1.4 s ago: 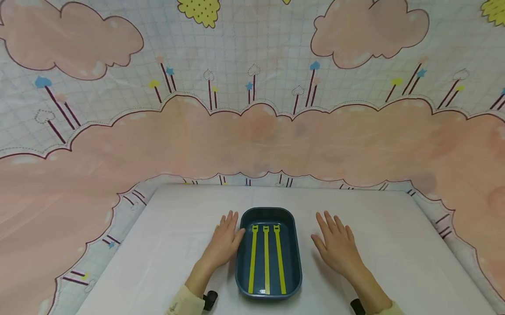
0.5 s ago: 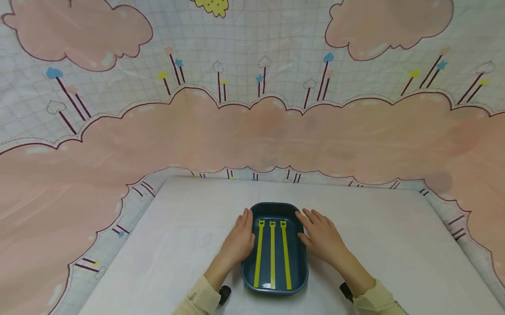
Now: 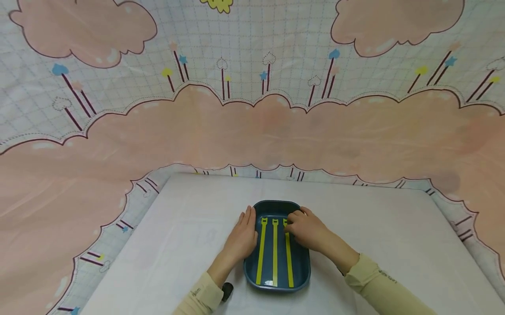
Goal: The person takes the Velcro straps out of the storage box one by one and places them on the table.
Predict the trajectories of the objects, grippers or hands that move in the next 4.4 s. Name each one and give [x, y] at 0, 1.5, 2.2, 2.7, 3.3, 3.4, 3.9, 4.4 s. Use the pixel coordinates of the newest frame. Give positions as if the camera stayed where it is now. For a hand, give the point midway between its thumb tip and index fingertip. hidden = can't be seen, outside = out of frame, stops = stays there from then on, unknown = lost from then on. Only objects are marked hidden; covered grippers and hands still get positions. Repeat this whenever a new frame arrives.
yellow Velcro strap: [289, 252] [289, 251] [291, 249] [295, 238] [303, 216] [305, 214] [314, 218] [317, 242]
right hand: [283, 232] [277, 239] [281, 237] [288, 227] [305, 218] [307, 217] [312, 224] [315, 245]

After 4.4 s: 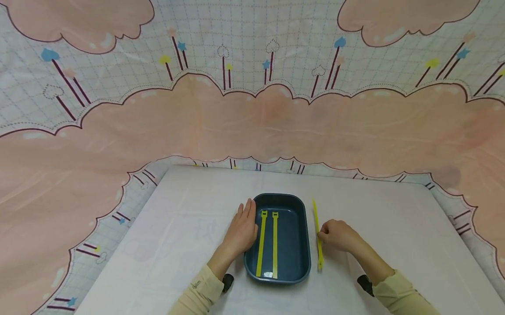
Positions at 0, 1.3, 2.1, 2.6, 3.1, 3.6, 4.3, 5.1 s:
right hand: [316, 239] [318, 246] [302, 218] [286, 216] [273, 222] [267, 226] [265, 234] [268, 237]

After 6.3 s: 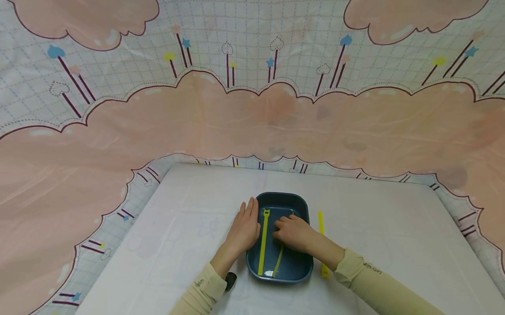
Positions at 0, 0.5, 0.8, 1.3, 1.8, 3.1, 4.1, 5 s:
yellow Velcro strap: [282, 246] [288, 230] [295, 220] [306, 217] [311, 217] [324, 215] [334, 211] [343, 227]
right hand: [271, 239] [279, 224] [288, 217] [301, 216] [307, 217] [321, 215] [331, 213] [335, 223]

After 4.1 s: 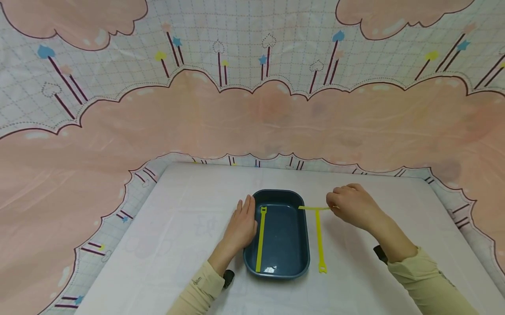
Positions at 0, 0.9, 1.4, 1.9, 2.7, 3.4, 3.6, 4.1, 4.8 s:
yellow Velcro strap: [329, 208] [338, 224] [333, 238] stops
right hand: [326, 210] [331, 220] [329, 232] [328, 236] [331, 235] [326, 217] [320, 211] [310, 205] [293, 206]

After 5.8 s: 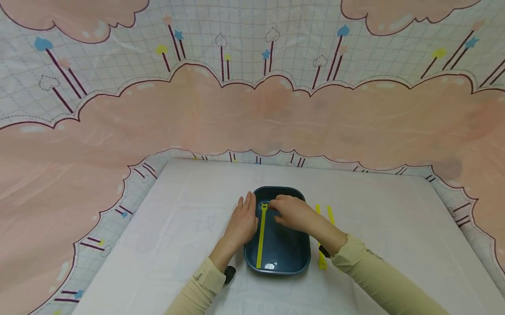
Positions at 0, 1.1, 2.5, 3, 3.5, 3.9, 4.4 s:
yellow Velcro strap: [261, 235] [263, 236] [284, 233] [292, 219] [299, 214] [308, 209] [322, 204]
right hand: [266, 215] [261, 232] [278, 223] [285, 214] [294, 211] [302, 207] [319, 202]

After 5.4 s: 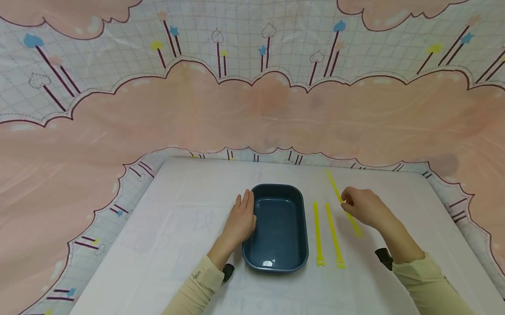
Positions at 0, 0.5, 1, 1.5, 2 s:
yellow Velcro strap: [342, 203] [349, 226] [350, 233] [351, 235] hidden
right hand: [337, 204] [346, 227] [346, 232] [347, 233] unknown

